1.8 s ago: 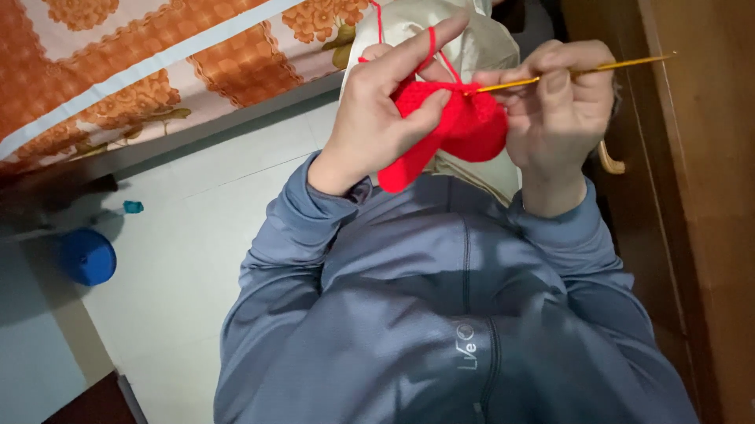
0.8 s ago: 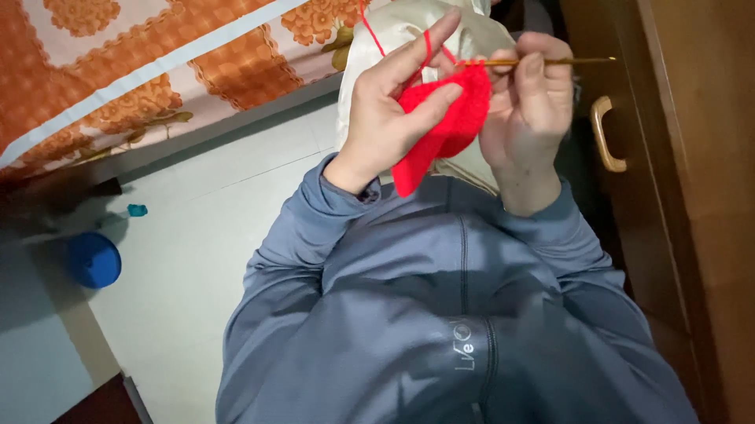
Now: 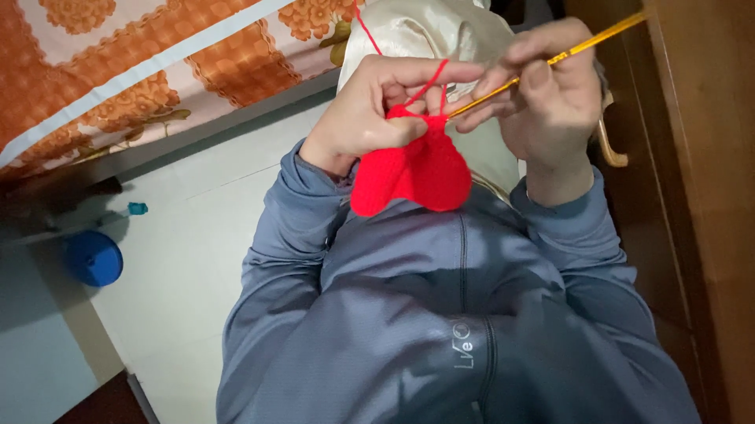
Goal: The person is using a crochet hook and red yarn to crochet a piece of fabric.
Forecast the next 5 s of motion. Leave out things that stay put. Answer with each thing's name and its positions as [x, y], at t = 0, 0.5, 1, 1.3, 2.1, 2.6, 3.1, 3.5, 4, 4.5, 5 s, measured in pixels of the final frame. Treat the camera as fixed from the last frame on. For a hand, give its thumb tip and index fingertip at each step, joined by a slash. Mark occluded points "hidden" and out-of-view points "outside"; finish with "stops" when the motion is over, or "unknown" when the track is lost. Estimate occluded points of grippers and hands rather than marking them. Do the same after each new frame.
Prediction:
gold crochet hook: [549, 64] [503, 86] [523, 76] [529, 86] [539, 62] [551, 74] [550, 73] [539, 93] [518, 118] [570, 78] [519, 116]
red crocheted fabric piece: [413, 167] [438, 133] [449, 128] [451, 127] [431, 139] [436, 135] [435, 130] [449, 121] [449, 154] [432, 128] [447, 134]
left hand: [416, 127]/[478, 76] [437, 96]/[458, 23] [451, 96]/[468, 33] [451, 94]/[471, 28] [427, 107]/[453, 30] [421, 103]/[451, 32] [421, 94]/[451, 30] [429, 72]/[457, 26] [464, 97]/[461, 18] [440, 86]/[454, 29] [454, 78]/[468, 40]
right hand: [534, 68]/[518, 51] [488, 92]/[480, 79] [493, 85]/[486, 76] [474, 88]/[481, 80] [498, 79]/[501, 69] [494, 84]/[498, 73] [495, 84]/[502, 74] [480, 83]/[480, 82] [485, 86]/[493, 100] [515, 86]/[507, 81] [474, 86]/[476, 77]

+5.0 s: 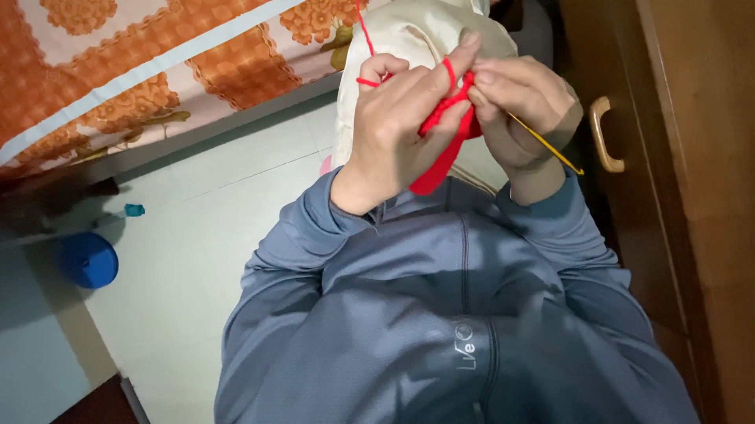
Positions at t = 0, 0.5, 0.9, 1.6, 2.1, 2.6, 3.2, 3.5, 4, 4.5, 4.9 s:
gold crochet hook: [519, 122] [522, 69] [525, 106] [571, 76] [528, 99] [542, 70] [545, 77] [551, 83] [548, 136] [554, 138] [558, 93]
red crocheted fabric piece: [448, 139] [461, 117] [433, 134] [428, 161] [441, 136] [419, 148] [424, 142] [431, 136] [439, 138] [432, 142] [442, 137]
left hand: [456, 85]/[470, 48] [473, 84]/[462, 37] [464, 95]/[443, 9] [446, 115]/[469, 51] [457, 97]/[464, 23] [434, 108]/[456, 29] [427, 107]/[452, 30] [427, 106]/[455, 33] [461, 89]/[449, 11] [449, 96]/[458, 37] [452, 100]/[471, 46]
right hand: [475, 93]/[477, 84] [512, 65]/[510, 48] [486, 98]/[477, 88] [526, 87]/[512, 87] [478, 87]/[470, 87] [498, 79]/[495, 70] [497, 83]/[497, 78] [493, 88]/[490, 80] [479, 98]/[471, 96] [501, 108]/[490, 114] [510, 90]/[510, 86]

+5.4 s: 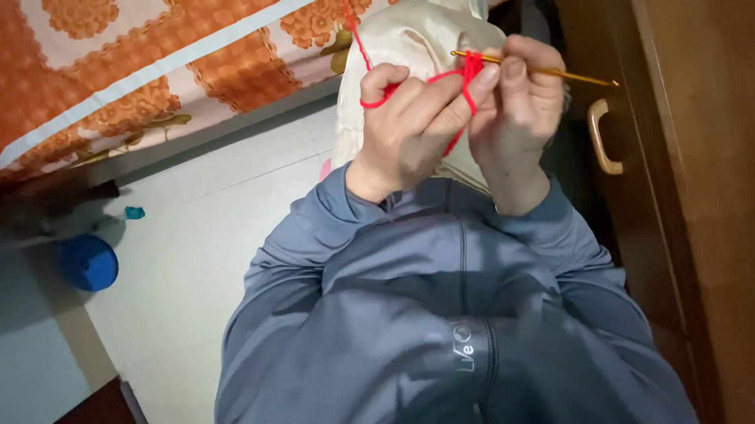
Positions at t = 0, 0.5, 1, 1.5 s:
gold crochet hook: [534, 68] [538, 75] [564, 99] [544, 79]
red crocheted fabric piece: [458, 108] [436, 134] [434, 152] [427, 148]
left hand: [459, 88]/[488, 69] [464, 88]/[449, 19] [442, 109]/[460, 38] [448, 111]/[465, 41]
right hand: [514, 63]/[515, 48] [514, 77]/[515, 63] [506, 93]/[498, 95] [509, 88]/[504, 85]

